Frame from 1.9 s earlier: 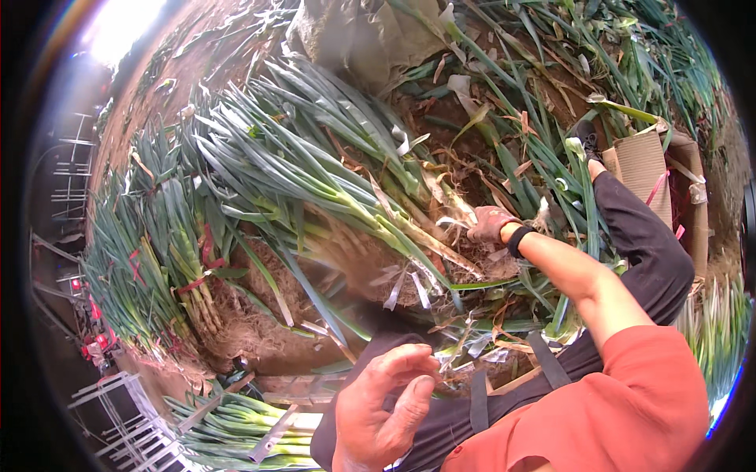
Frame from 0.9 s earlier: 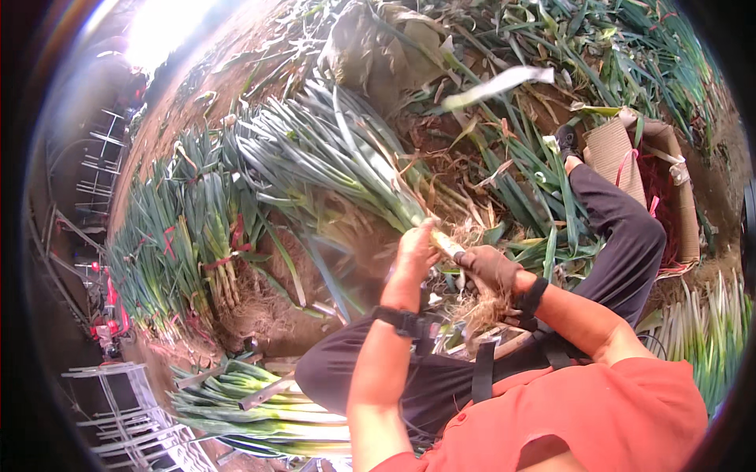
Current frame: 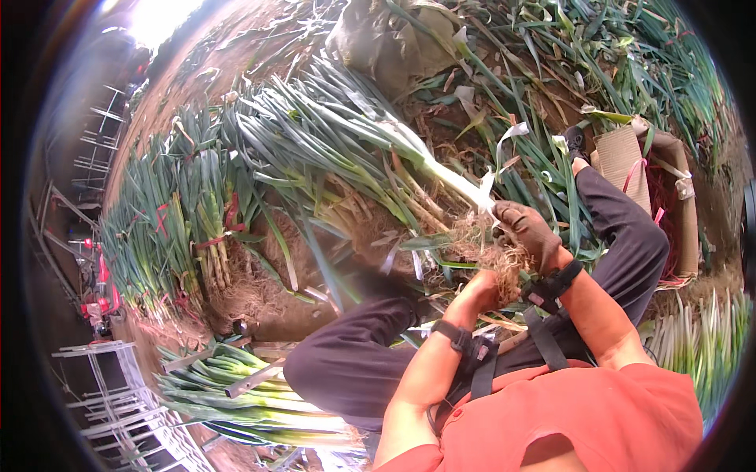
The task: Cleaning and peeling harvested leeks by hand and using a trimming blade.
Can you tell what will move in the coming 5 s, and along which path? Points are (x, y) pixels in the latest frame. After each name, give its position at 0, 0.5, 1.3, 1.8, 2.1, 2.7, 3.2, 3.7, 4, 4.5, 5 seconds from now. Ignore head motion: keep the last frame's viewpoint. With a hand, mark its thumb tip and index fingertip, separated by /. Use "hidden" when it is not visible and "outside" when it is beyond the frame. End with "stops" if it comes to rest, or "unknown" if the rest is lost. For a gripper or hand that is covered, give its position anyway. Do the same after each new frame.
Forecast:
leek with white stalk and green leaves: (423, 160) (423, 202) (427, 212) (424, 196) (423, 195) (416, 203) (423, 199) (419, 183) (425, 200) (421, 204) (413, 167)
left hand: (506, 262)/(519, 264) (419, 197)/(424, 190) (423, 221)/(433, 205) (498, 268)/(503, 264) (402, 208)/(412, 205) (409, 200)/(411, 194) (444, 223)/(447, 219) (505, 284)/(509, 274) (433, 207)/(435, 210) (436, 214)/(428, 220) (418, 196)/(419, 204)
right hand: (498, 210)/(490, 212) (514, 265)/(494, 279) (509, 282)/(501, 287) (486, 263)/(484, 268) (505, 275)/(503, 250) (501, 296)/(487, 273) (494, 278)/(498, 253) (493, 257)/(496, 238) (488, 275)/(485, 258) (485, 280)/(483, 263) (509, 248)/(498, 233)

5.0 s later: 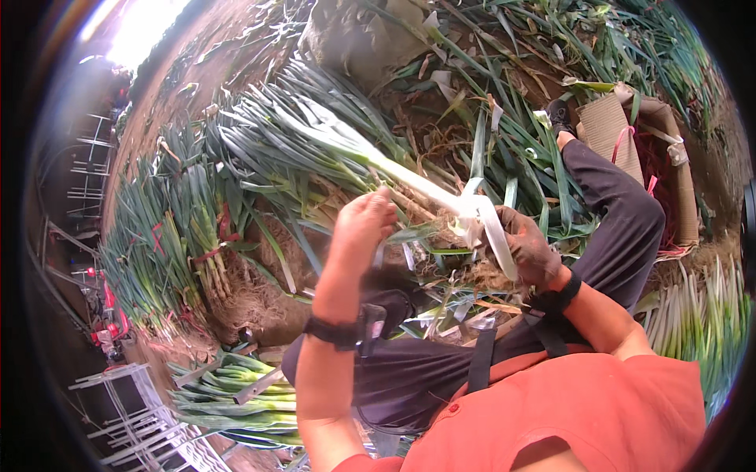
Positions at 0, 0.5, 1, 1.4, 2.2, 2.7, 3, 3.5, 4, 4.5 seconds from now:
leek with white stalk and green leaves: (380, 160) (286, 181) (280, 199) (267, 216) (279, 218) (245, 244) (220, 232) (227, 231) (235, 222) (235, 222)
left hand: (389, 189)/(393, 196) (269, 144)/(276, 153) (252, 158)/(266, 153) (231, 173)/(240, 167) (253, 179)/(259, 181) (214, 219)/(219, 225) (195, 209)/(202, 214) (215, 201)/(221, 206) (224, 192)/(229, 200) (221, 189)/(228, 199)
right hand: (490, 232)/(478, 218) (450, 277)/(455, 214) (366, 239)/(364, 244) (390, 258)/(374, 240) (462, 282)/(460, 292) (535, 248)/(536, 257) (464, 181)/(467, 153) (341, 249)/(338, 235) (343, 245)/(347, 234) (363, 258)/(362, 246)

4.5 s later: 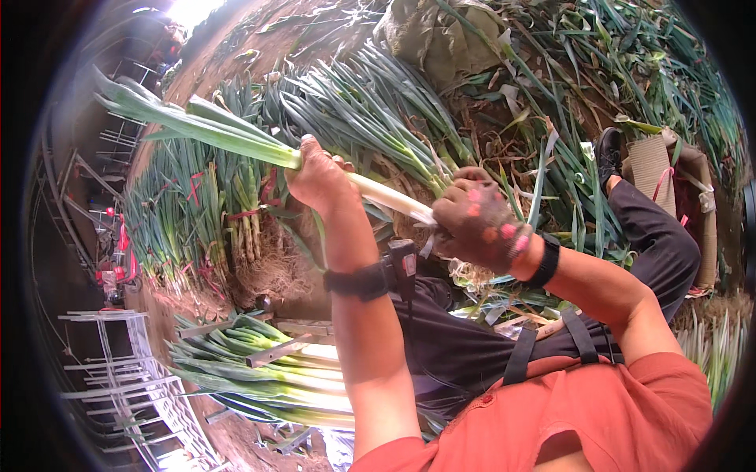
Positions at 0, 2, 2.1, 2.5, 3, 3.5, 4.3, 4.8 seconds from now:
leek with white stalk and green leaves: (319, 169) (319, 181) (320, 181) (324, 180) (325, 181) (321, 182) (320, 176) (324, 190)
right hand: (441, 230)/(444, 218) (482, 229)/(469, 225) (483, 228)/(469, 225) (472, 236)/(464, 230) (467, 236)/(461, 237) (462, 234)/(457, 234) (466, 218)/(462, 216) (469, 212)/(462, 220)

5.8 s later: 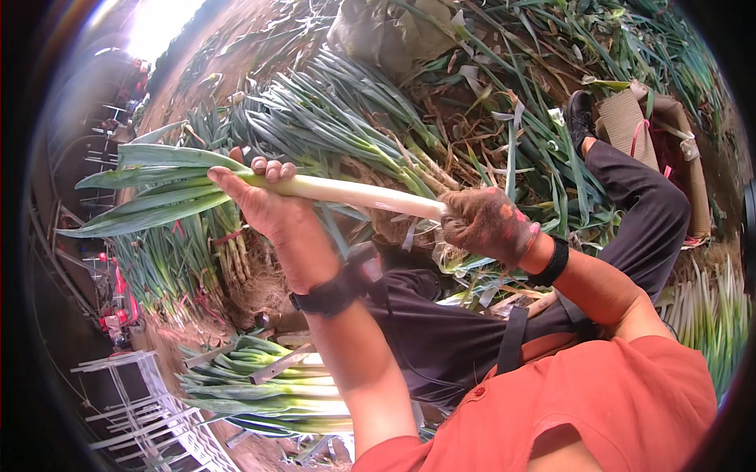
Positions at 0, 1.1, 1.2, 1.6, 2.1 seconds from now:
leek with white stalk and green leaves: (288, 184) (284, 189) (285, 189) (287, 189) (346, 118)
left hand: (209, 177)/(237, 149) (205, 184)/(231, 159) (204, 186)/(229, 159) (204, 190)/(229, 146) (327, 94)/(357, 81)
right hand: (453, 221)/(441, 205) (451, 212)/(439, 206) (451, 209)/(439, 205) (468, 206)/(460, 196) (430, 217)/(419, 196)

